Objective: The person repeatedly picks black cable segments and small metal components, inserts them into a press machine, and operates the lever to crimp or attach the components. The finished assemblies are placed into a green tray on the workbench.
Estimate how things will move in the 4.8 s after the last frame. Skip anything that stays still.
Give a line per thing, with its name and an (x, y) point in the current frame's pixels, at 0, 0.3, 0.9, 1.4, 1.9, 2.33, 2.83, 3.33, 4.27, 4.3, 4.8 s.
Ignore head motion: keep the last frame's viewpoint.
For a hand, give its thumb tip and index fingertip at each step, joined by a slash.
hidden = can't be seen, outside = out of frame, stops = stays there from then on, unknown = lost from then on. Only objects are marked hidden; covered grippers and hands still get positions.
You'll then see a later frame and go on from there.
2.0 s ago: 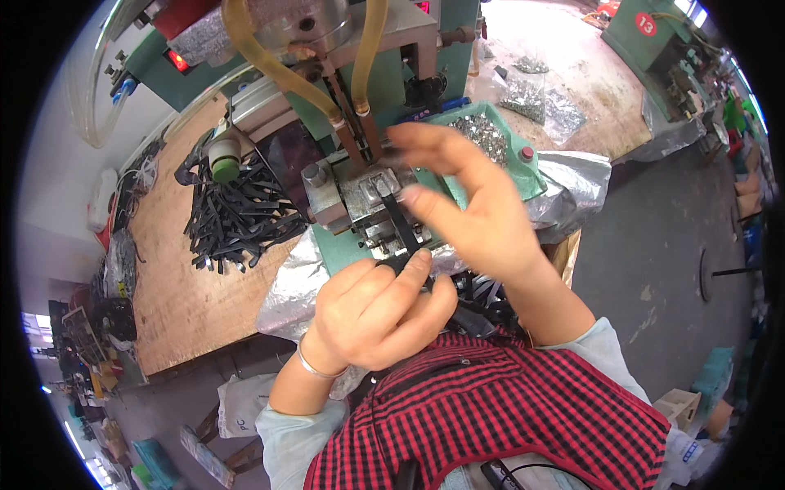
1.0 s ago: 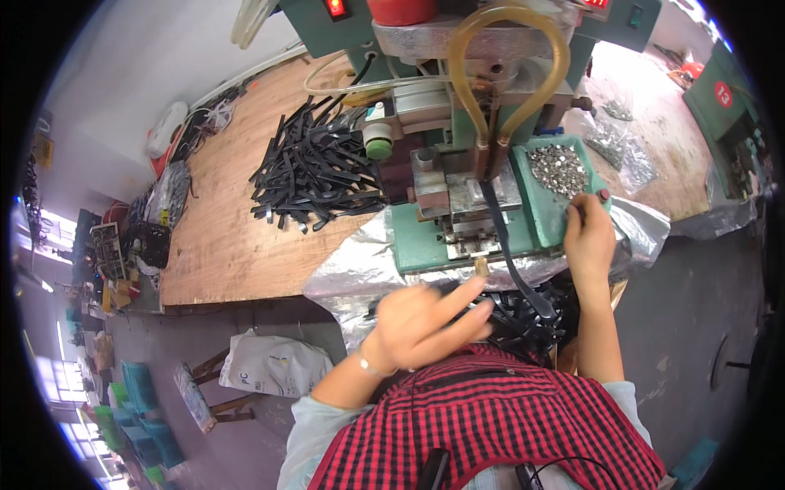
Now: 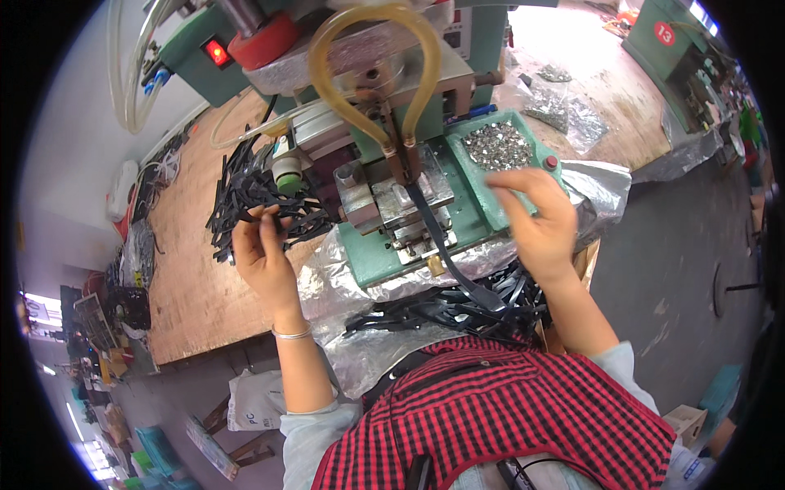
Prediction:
black strap: (265, 217) (288, 237) (435, 246) (442, 249) (440, 251) (440, 251) (440, 251) hidden hidden hidden hidden
black strap: hidden hidden hidden hidden hidden hidden (302, 234) (380, 238) (445, 252) stops
left hand: (263, 218)/(264, 208) (292, 234)/(296, 231) (451, 251)/(445, 246) (454, 255)/(452, 246) (227, 268)/(222, 258) (288, 218)/(284, 207) (284, 223)/(294, 220) (415, 257)/(410, 248) (316, 274)/(306, 263) (290, 273)/(279, 263) (300, 243)/(300, 242)
right hand: (498, 192)/(493, 181) (424, 177)/(431, 142) (473, 155)/(473, 112) (506, 178)/(506, 173) (516, 171)/(517, 162) (546, 194)/(546, 186) (421, 172)/(426, 145) (421, 203)/(424, 137) (525, 183)/(531, 181) (524, 184)/(530, 181) (533, 183)/(532, 172)

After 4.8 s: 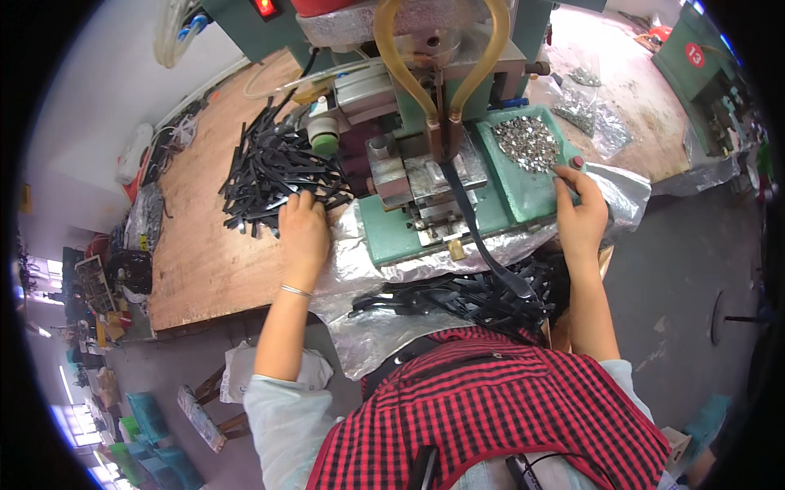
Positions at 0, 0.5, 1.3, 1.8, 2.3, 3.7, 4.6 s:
black strap: hidden (294, 212) (464, 237) (468, 233) (481, 232) hidden hidden
left hand: (319, 213)/(318, 212) (282, 193)/(286, 179) (483, 226)/(481, 217) (472, 241)/(476, 221) (262, 175)/(264, 166) (463, 249)/(471, 248) (311, 295)/(303, 294)
right hand: (561, 182)/(561, 171) (487, 160)/(487, 147) (563, 141)/(577, 110) (548, 173)/(553, 173) (540, 166)/(536, 156) (458, 187)/(462, 121) (553, 182)/(554, 178)

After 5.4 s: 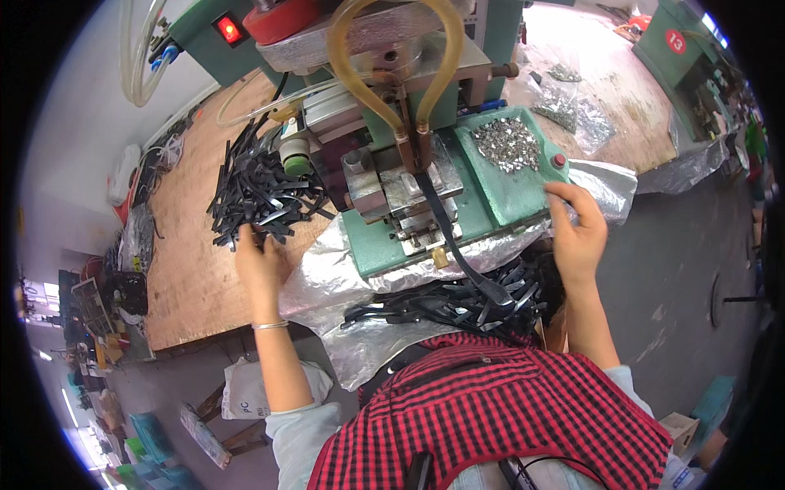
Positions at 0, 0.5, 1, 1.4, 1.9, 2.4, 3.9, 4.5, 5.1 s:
black strap: hidden (289, 221) (380, 224) (221, 191) (439, 239) (446, 239) (440, 241) hidden hidden
black strap: hidden hidden hidden hidden hidden hidden (296, 221) (446, 241) (447, 244)
left hand: (267, 237)/(260, 236) (292, 213)/(295, 209) (431, 240)/(420, 227) (250, 169)/(257, 161) (455, 228)/(451, 225) (451, 236)/(451, 223) (294, 214)/(305, 210) (456, 227)/(450, 224) (429, 276)/(434, 261)
right hand: (552, 200)/(550, 190) (433, 164)/(447, 128) (415, 178)/(424, 121) (438, 164)/(430, 113) (547, 165)/(541, 142) (512, 188)/(515, 180) (430, 165)/(439, 141) (490, 146)/(498, 105) (505, 175)/(509, 174)

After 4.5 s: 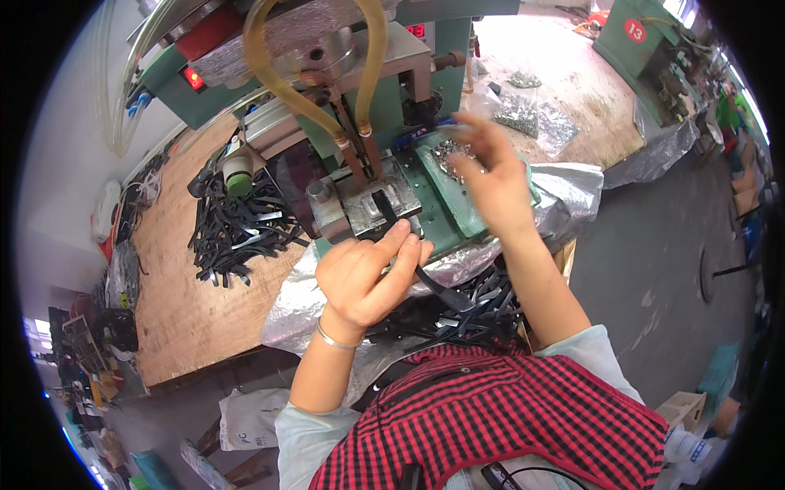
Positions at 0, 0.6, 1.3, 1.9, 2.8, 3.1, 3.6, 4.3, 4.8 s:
black strap: hidden hidden hidden (261, 254) (415, 255) stops
black strap: hidden hidden hidden hidden hidden hidden hidden (259, 222) (239, 277)
left hand: (422, 244)/(414, 241) (402, 292)/(402, 277) (241, 249)/(239, 240) (261, 250)/(260, 244) (432, 261)/(427, 252) (427, 270)/(424, 256) (202, 273)/(200, 262) (267, 215)/(257, 223) (259, 253)/(246, 247)
right hand: (450, 162)/(456, 122) (470, 188)/(475, 187) (521, 203)/(522, 195) (393, 186)/(394, 161) (500, 168)/(500, 149) (487, 200)/(490, 194) (489, 169)/(489, 157) (480, 191)/(477, 181) (384, 185)/(397, 141)

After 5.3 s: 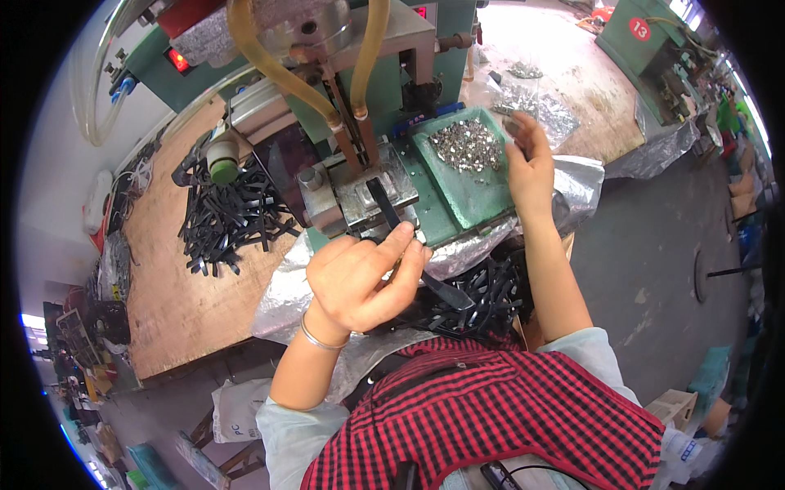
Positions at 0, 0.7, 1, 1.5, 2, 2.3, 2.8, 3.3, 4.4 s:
black strap: hidden hidden hidden hidden (247, 247) (335, 246) (403, 251) stops
left hand: (419, 252)/(415, 253) (213, 321)/(192, 314) (260, 209)/(244, 214) (244, 238)/(240, 247) (255, 236)/(258, 237) (390, 267)/(375, 260) (415, 240)/(408, 239) (223, 316)/(212, 313) (240, 229)/(258, 239)
right hand: (508, 145)/(513, 114) (491, 173)/(489, 165) (470, 166)/(469, 157) (515, 196)/(513, 186) (381, 175)/(392, 139) (385, 199)/(377, 147) (502, 184)/(500, 170) (493, 178)/(497, 167) (389, 171)/(389, 145)

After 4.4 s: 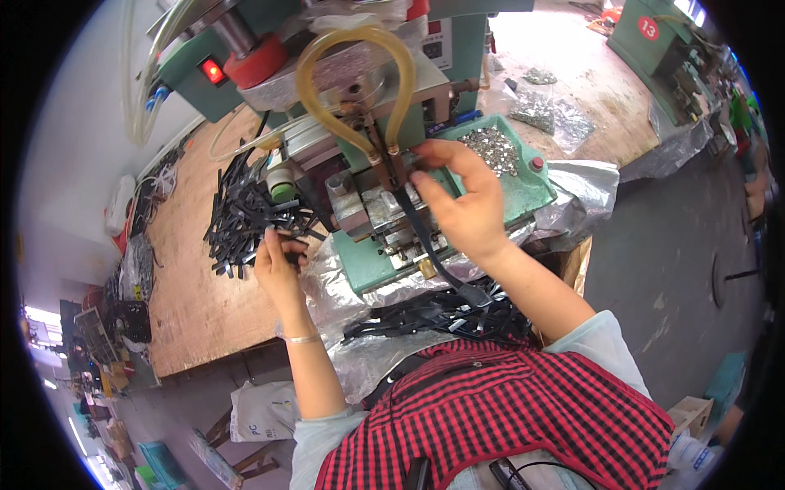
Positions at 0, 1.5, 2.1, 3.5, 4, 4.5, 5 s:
black strap: (287, 250) (439, 252) (430, 252) hidden hidden hidden hidden
left hand: (270, 229)/(287, 240) (426, 259)/(421, 246) (278, 246)/(277, 235) (430, 260)/(442, 258) (431, 288)/(431, 278) (291, 247)/(293, 239) (268, 247)/(261, 240)
right hand: (419, 177)/(419, 153) (499, 200)/(503, 196) (506, 190)/(506, 182) (505, 147)/(515, 115) (490, 185)/(490, 180) (486, 171)/(486, 162) (553, 207)/(554, 199)

